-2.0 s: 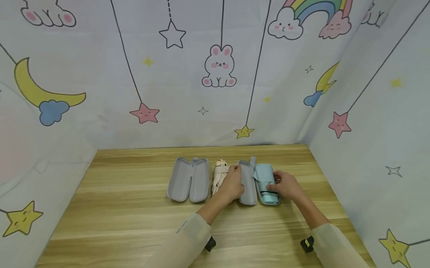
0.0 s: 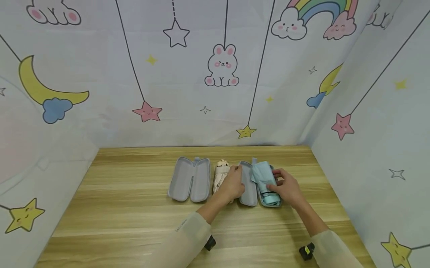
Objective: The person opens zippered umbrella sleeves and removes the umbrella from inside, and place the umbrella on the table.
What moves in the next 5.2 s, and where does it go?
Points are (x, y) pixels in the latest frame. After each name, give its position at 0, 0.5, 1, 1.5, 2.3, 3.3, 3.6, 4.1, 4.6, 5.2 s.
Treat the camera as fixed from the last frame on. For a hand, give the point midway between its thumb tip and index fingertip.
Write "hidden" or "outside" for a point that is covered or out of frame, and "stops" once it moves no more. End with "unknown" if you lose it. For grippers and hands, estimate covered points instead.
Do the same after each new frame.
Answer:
light blue folded umbrella: (266, 182) (268, 178) (272, 174) (278, 173) (285, 173) (290, 175) (291, 178) (292, 182) stops
right hand: (264, 178) (267, 173) (271, 170) (276, 168) (283, 167) (288, 170) (289, 174) (290, 177) stops

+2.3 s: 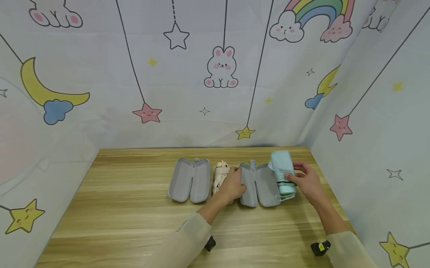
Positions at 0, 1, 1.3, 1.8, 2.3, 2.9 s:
light blue folded umbrella: (284, 173) (289, 176) (290, 179) (291, 183) stops
right hand: (282, 168) (287, 171) (288, 174) (289, 178) stops

